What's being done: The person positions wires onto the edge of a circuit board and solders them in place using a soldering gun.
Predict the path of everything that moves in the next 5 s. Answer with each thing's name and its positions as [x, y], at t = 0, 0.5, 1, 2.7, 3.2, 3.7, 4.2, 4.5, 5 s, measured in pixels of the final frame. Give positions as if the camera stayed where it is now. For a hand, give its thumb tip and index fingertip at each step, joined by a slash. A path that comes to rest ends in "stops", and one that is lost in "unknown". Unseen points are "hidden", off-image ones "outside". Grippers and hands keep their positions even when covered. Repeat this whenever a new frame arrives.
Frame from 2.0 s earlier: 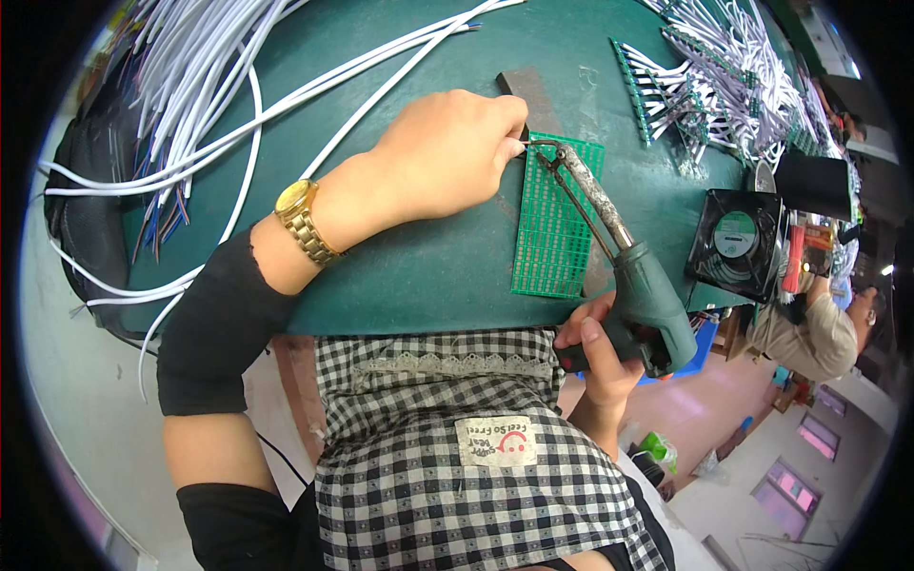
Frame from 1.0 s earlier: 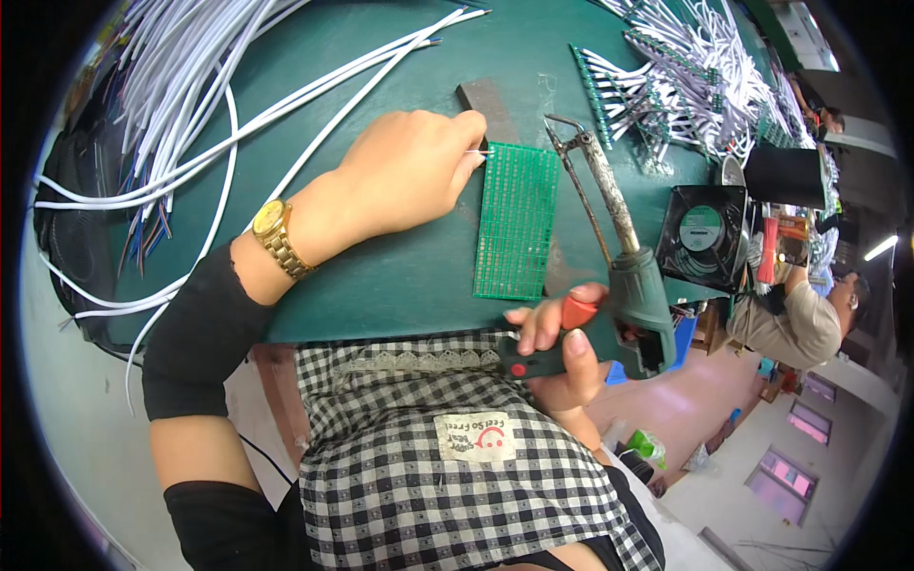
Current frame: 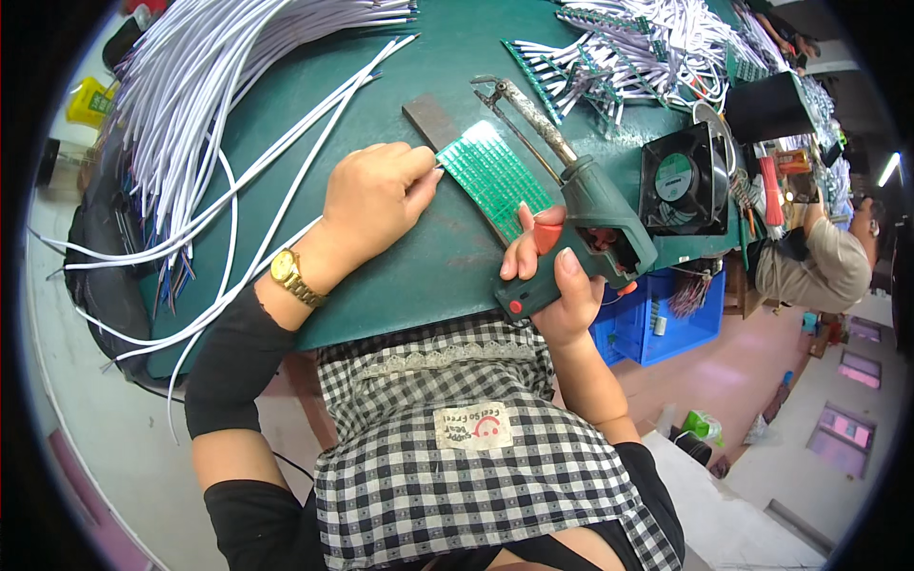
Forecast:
green soldering gun: [593, 204] [617, 214] [561, 303] [560, 275] [569, 279] [561, 271] [566, 273] [562, 273] [571, 278]
green circuit board: [496, 181] [497, 186] [496, 203] stops
white cable: [303, 233] [182, 409] [429, 171] [404, 173] stops
right hand: [569, 255]/[540, 212] [602, 256]/[570, 212] [519, 344]/[515, 324] [519, 328]/[531, 298] [521, 329]/[530, 291] [522, 326]/[529, 295] [523, 327]/[533, 285] stops

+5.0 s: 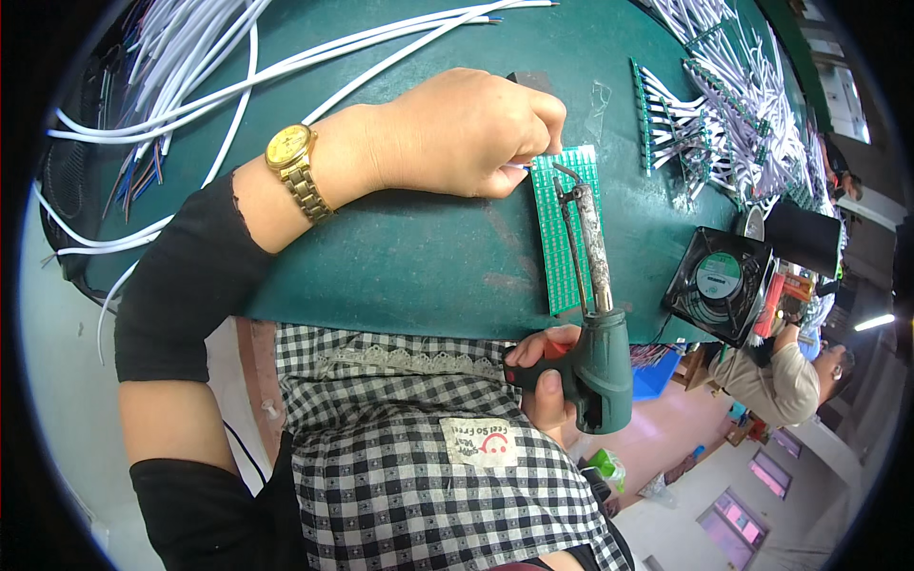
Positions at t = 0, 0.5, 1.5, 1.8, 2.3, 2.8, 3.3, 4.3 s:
green soldering gun: [603, 335] [610, 341] [704, 309] [697, 294] [714, 305] [671, 249] [662, 243] [673, 246]
green circuit board: [567, 231] [568, 231] [568, 229] [563, 230] [557, 232] [561, 211] [558, 213] [565, 218]
white cable: [518, 167] [520, 166] [524, 166] [527, 167] [265, 189] [351, 166] stops
white cable: [317, 113] [317, 113] [317, 113] [317, 113] [317, 113] [317, 113] [218, 116] [240, 196]
left hand: [514, 166]/[494, 157] [510, 165]/[492, 158] [506, 166]/[494, 156] [501, 165]/[489, 156] [505, 166]/[498, 158] [523, 46]/[498, 33] [546, 37]/[533, 45] [488, 188]/[475, 183]
right hand: [541, 374]/[556, 327] [547, 377]/[568, 326] [669, 347]/[666, 294] [667, 328]/[661, 283] [667, 335]/[667, 284] [631, 290]/[620, 235] [631, 285]/[613, 231] [640, 298]/[620, 236]

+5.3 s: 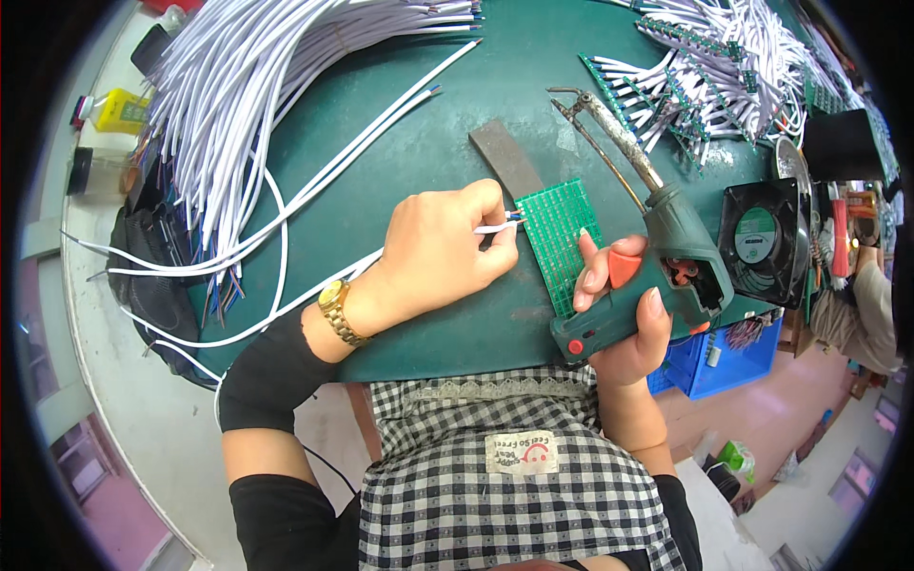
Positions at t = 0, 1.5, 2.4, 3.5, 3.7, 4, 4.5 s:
green soldering gun: [674, 228] [615, 354] [617, 359] [688, 263] [685, 260] [679, 256] [670, 260]
white cable: [307, 295] [316, 289] [313, 289] [312, 292] [299, 302] [337, 276] [337, 276]
white cable: [288, 207] [288, 207] [288, 207] [288, 207] [288, 207] [288, 207] [208, 283]
white cable: [293, 213] [293, 213] [293, 213] [293, 213] [293, 213] [293, 213] [192, 288]
left hand: [503, 230]/[484, 229] [502, 225]/[483, 224] [507, 226]/[492, 222] [503, 227]/[489, 223] [504, 228]/[492, 225] [496, 146]/[468, 134] [482, 69]/[471, 60]
right hand: [653, 296]/[619, 240] [570, 393]/[573, 365] [567, 394]/[577, 365] [655, 326]/[632, 265] [643, 320]/[635, 262] [634, 316]/[629, 260] [612, 317]/[619, 263]

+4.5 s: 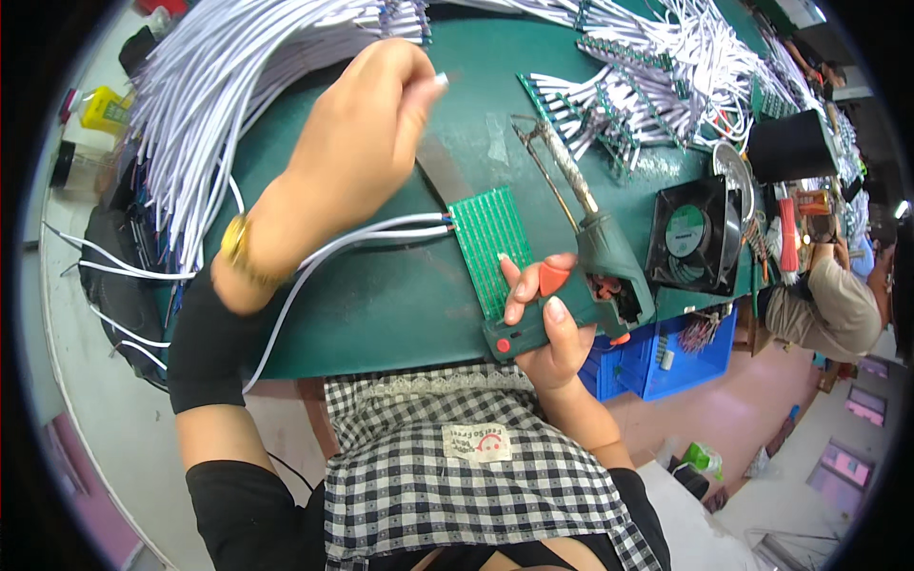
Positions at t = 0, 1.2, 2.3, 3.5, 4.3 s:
green soldering gun: [603, 250] [607, 236] [614, 229] [566, 364] [587, 364]
green circuit board: [491, 250] [500, 249] [506, 247] [515, 255] [515, 255]
white cable: [179, 276] [278, 273] [286, 269] hidden [292, 266]
white cable: [164, 277] [297, 263] stops
left hand: [430, 85]/[422, 77] [450, 249]/[437, 248] [461, 242]/[445, 240] unknown
right hand: [550, 305]/[554, 256] [562, 299]/[562, 247] [571, 291]/[571, 240] [516, 390]/[527, 369] [528, 389]/[541, 361]

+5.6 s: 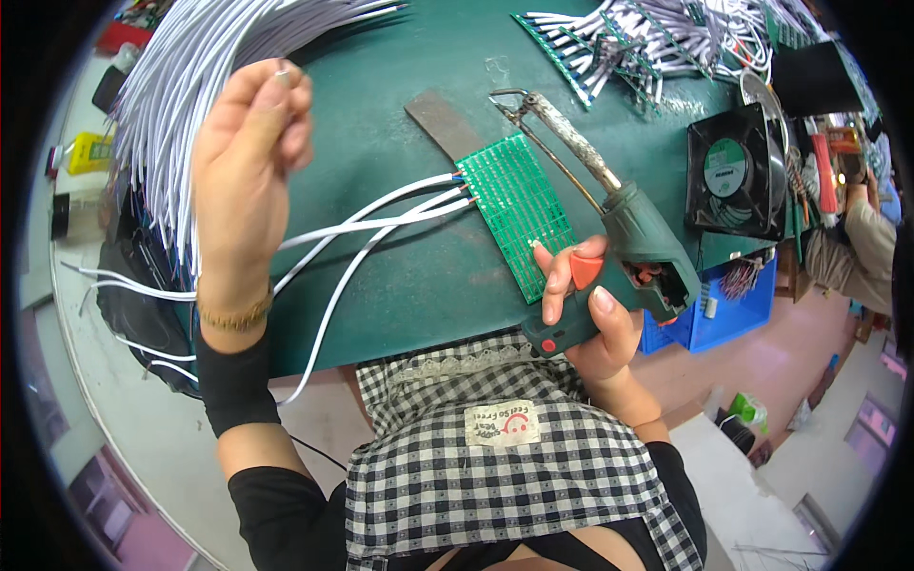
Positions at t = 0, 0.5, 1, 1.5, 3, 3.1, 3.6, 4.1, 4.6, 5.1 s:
green soldering gun: [636, 228] [621, 231] [622, 236] [630, 235] [621, 340] [620, 341] [606, 336] [607, 339] [623, 338] [641, 301]
white cable: [186, 295] [281, 300] [270, 297] [267, 296] [281, 287] [281, 287] [285, 286] [287, 282] stops
left hand: [298, 97]/[314, 85] [450, 247]/[457, 242] [451, 228]/[445, 223] [459, 229]/[453, 224] [466, 225]/[450, 225] [468, 225]/[450, 224] [466, 226]/[450, 225] [469, 225]/[457, 221] [469, 226]/[459, 219] [468, 227]/[456, 226]
right hand: [597, 298]/[584, 243] [587, 306]/[567, 251] [587, 308]/[565, 255] [589, 308]/[576, 251] [567, 376]/[577, 326] [561, 382]/[573, 334] [557, 378]/[575, 345] [561, 374]/[577, 350] [570, 374]/[582, 333] [589, 351]/[592, 300]

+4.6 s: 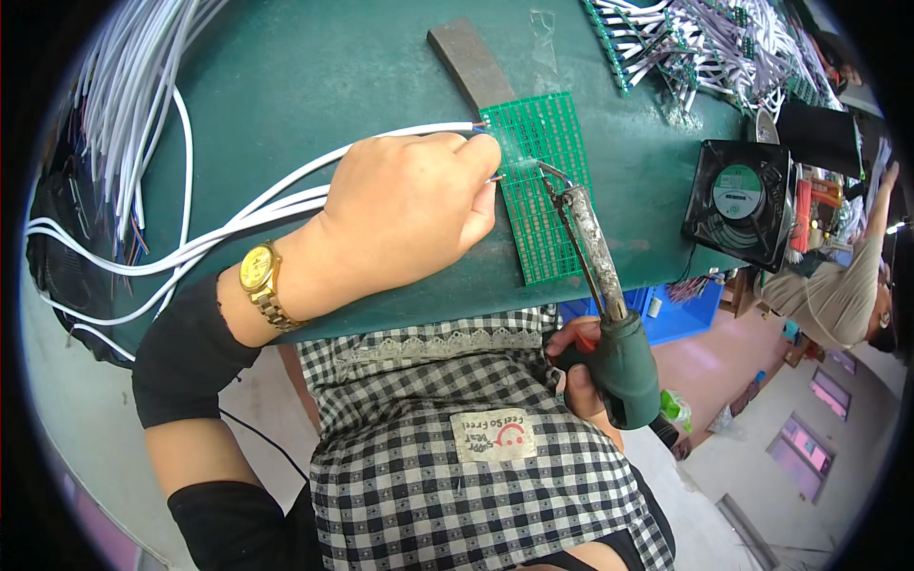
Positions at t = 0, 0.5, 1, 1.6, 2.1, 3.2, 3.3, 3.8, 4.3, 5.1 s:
green soldering gun: [621, 340] [650, 306] [641, 307] [586, 323] [592, 327] [679, 277] [680, 263] [667, 213] [674, 210] [664, 192]
white cable: [271, 216] [271, 216] [271, 216] [271, 216] [271, 216] [271, 216] [271, 216] [271, 216] [250, 240] [260, 154]
white cable: [236, 228] [235, 228] [234, 220] [233, 224] [223, 230] [244, 236] [240, 241] [196, 226] stops
left hand: [475, 187]/[467, 177] [474, 189]/[462, 184] [465, 183]/[464, 173] [459, 170]/[454, 163] [466, 170]/[461, 163] [459, 170]/[458, 164] [460, 174]/[460, 161] [248, 287]/[257, 194] [183, 338]/[166, 307] [157, 49]/[160, 42]
right hand: [563, 373]/[574, 328] [594, 353]/[594, 294] [594, 354]/[588, 296] [538, 365]/[549, 318] [540, 365]/[560, 334] [643, 346]/[612, 275] [640, 337]/[604, 263] [632, 292]/[597, 220] [644, 286]/[611, 218] [625, 258]/[611, 198]

